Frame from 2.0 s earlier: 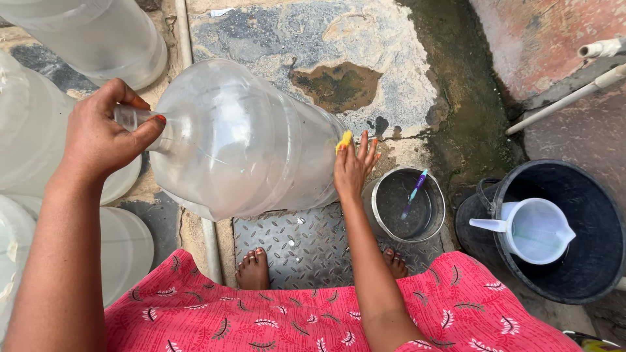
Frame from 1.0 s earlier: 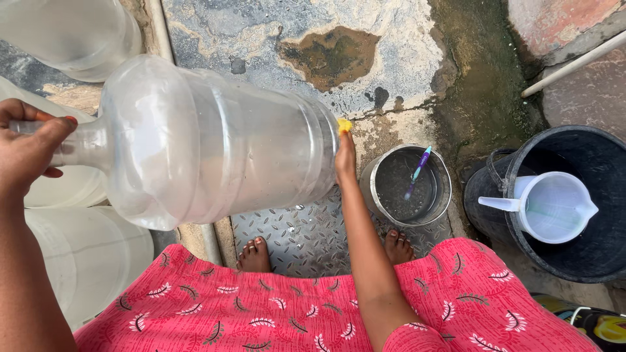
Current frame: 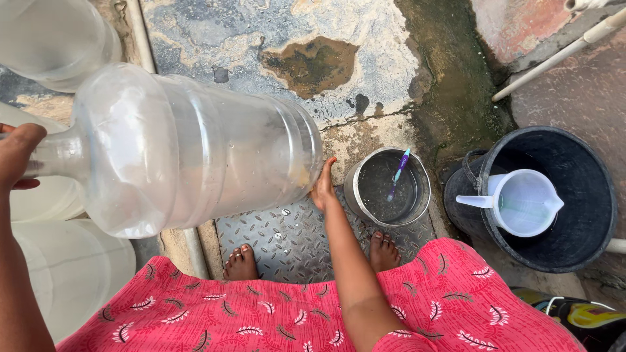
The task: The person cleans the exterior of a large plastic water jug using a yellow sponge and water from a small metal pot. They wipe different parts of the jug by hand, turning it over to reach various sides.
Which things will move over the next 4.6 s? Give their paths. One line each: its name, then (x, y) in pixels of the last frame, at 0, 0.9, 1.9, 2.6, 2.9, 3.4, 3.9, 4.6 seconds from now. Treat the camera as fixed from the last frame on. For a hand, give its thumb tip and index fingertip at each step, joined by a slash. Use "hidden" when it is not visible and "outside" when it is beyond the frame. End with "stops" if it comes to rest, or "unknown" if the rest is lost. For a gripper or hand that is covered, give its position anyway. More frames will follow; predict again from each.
large clear plastic water jug: (188, 152) (188, 147) (197, 159) (195, 160) (179, 153) (184, 143) (177, 144) (172, 125)
yellow sponge: (305, 178) (296, 132) (169, 212) (169, 201) (296, 149) (241, 175) (314, 156) (259, 184)
left hand: (44, 130)/(33, 130) (47, 119)/(29, 119) (74, 133)/(48, 132) (75, 136)/(46, 134) (53, 132)/(30, 136) (46, 127)/(27, 133) (41, 121)/outside (240, 118)/(240, 102)
right hand: (338, 155)/(319, 159) (295, 148)/(303, 122) (148, 286)/(162, 196) (146, 275)/(162, 198) (288, 154)/(305, 130) (220, 216)/(246, 168) (295, 151)/(302, 149) (238, 212)/(263, 175)

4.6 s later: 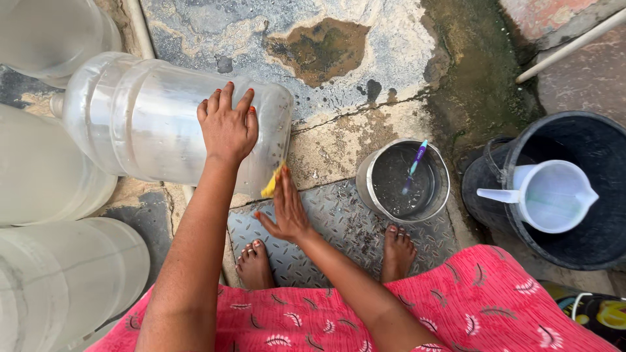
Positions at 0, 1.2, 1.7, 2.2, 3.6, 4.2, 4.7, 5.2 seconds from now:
large clear plastic water jug: (176, 122) (188, 115) (183, 118) (184, 106) (252, 136) (246, 129) (252, 122) (262, 119)
yellow sponge: (273, 182) hidden (290, 152) (291, 74) (318, 107) (200, 123) (214, 104) (262, 109)
left hand: (250, 111)/(249, 92) (256, 104)/(258, 85) (252, 101)/(255, 83) (259, 88)/(264, 76) (210, 115)/(203, 88) (182, 113)/(184, 97) (185, 116)/(186, 98) (194, 119)/(193, 97)
right hand: (252, 212)/(278, 173) (300, 160)/(283, 147) (291, 149)/(288, 143) (318, 62)/(292, 64) (299, 125)/(310, 94) (180, 155)/(190, 118) (198, 127)/(209, 93) (240, 144)/(262, 107)

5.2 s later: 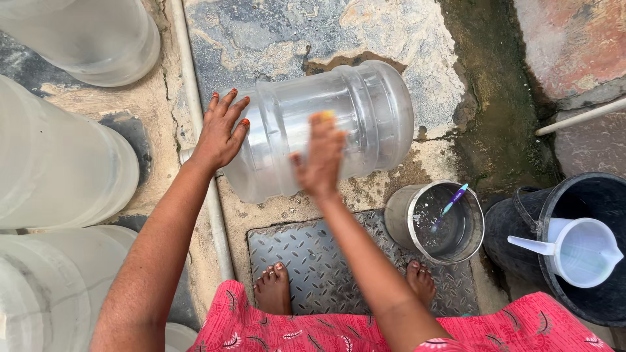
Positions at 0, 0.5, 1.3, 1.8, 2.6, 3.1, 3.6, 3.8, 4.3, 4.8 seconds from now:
large clear plastic water jug: (313, 131) (312, 129) (314, 147) (312, 146) (319, 136) (317, 132) (319, 130) (316, 131) (308, 143) (312, 138)
yellow sponge: (324, 121) (419, 126) (281, 135) (290, 130) (347, 124) (379, 121) (308, 150) (416, 133) (405, 107) (328, 134)
left hand: (244, 122)/(244, 99) (231, 136)/(212, 104) (258, 131)/(230, 100) (257, 127)/(232, 101) (238, 118)/(235, 100) (254, 118)/(234, 95) (257, 121)/(235, 94) (239, 142)/(216, 108) (233, 140)/(210, 117) (235, 121)/(219, 103)
right hand: (298, 155)/(320, 119) (394, 135)/(429, 112) (260, 172)/(273, 129) (258, 171)/(285, 129) (252, 72)/(261, 80) (361, 141)/(383, 112) (297, 177)/(306, 147) (396, 138)/(422, 119) (405, 105)/(413, 98) (314, 155)/(330, 125)

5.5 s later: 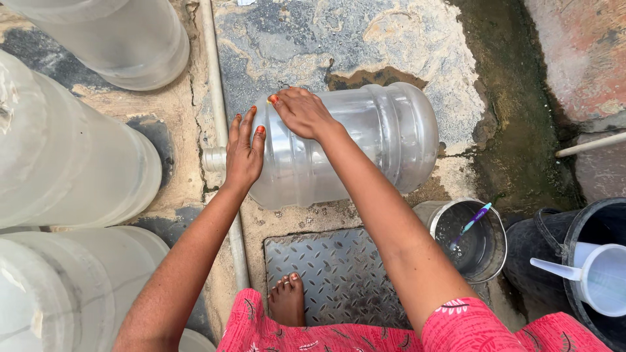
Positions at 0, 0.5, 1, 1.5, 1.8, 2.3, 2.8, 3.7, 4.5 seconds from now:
large clear plastic water jug: (335, 144) (334, 141) (334, 139) (327, 150) (333, 143) (329, 144) (330, 140) (331, 138) (330, 157)
yellow sponge: (273, 101) (385, 154) (396, 158) (438, 127) (326, 130) (388, 162) (400, 160) (363, 145) (412, 128)
left hand: (262, 126)/(253, 107) (261, 126)/(254, 105) (253, 122)/(238, 100) (268, 160)/(232, 132) (270, 132)/(251, 104) (272, 126)/(256, 100) (268, 121)/(258, 100) (269, 127)/(256, 101) (270, 148)/(258, 121)
right hand: (278, 96)/(279, 89) (358, 172)/(388, 149) (378, 167)/(406, 150) (424, 123)/(435, 133) (300, 149)/(318, 118) (349, 177)/(384, 154) (370, 172)/(404, 152) (350, 165)/(370, 141) (391, 134)/(417, 120)

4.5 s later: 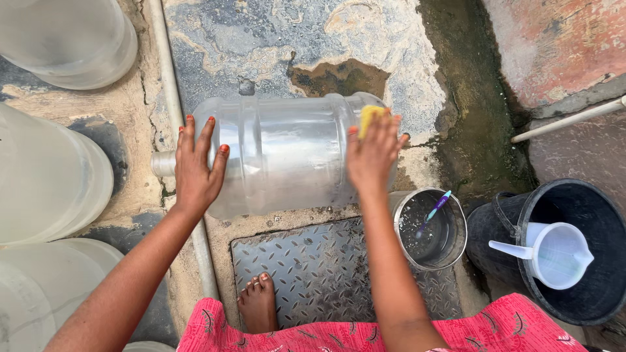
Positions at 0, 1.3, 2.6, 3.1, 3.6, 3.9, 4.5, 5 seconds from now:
large clear plastic water jug: (291, 154) (290, 138) (301, 142) (299, 142) (292, 135) (289, 132) (300, 151) (299, 151)
yellow sponge: (372, 120) (401, 154) (256, 88) (371, 158) (355, 140) (404, 131) (259, 145) (249, 157)
left hand: (226, 149)/(211, 120) (200, 128)/(180, 103) (228, 133)/(210, 106) (228, 128)/(212, 103) (209, 121)/(189, 99) (219, 153)/(181, 132) (225, 131)/(208, 109) (221, 129)/(209, 108)
right hand: (351, 128)/(376, 112) (373, 160)/(401, 143) (234, 100)/(259, 80) (335, 171)/(365, 147) (323, 160)/(351, 139) (382, 130)/(395, 126) (247, 186)/(256, 149) (242, 183)/(241, 146)

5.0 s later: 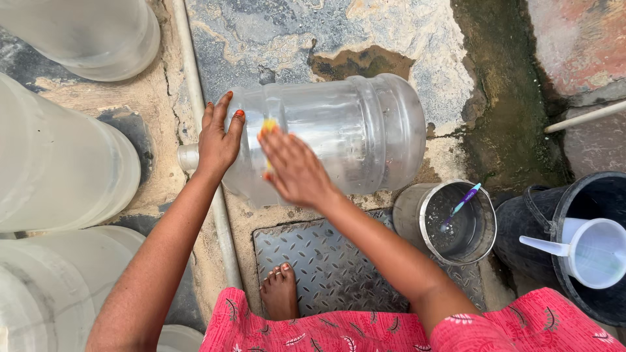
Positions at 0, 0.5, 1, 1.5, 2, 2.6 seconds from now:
large clear plastic water jug: (318, 138) (312, 138) (305, 130) (290, 120) (263, 122) (410, 119)
yellow sponge: (270, 140) (308, 157) (374, 173) (427, 139) (409, 188) (445, 242)
left hand: (241, 114)/(230, 93) (234, 113)/(226, 92) (230, 107)/(220, 87) (188, 142)/(169, 147) (206, 100)/(192, 96) (385, 77)/(392, 53)
right hand: (261, 168)/(260, 131) (298, 186)/(299, 155) (342, 187)/(355, 166) (415, 141)/(408, 132) (384, 182)/(381, 175) (542, 224)/(594, 223)

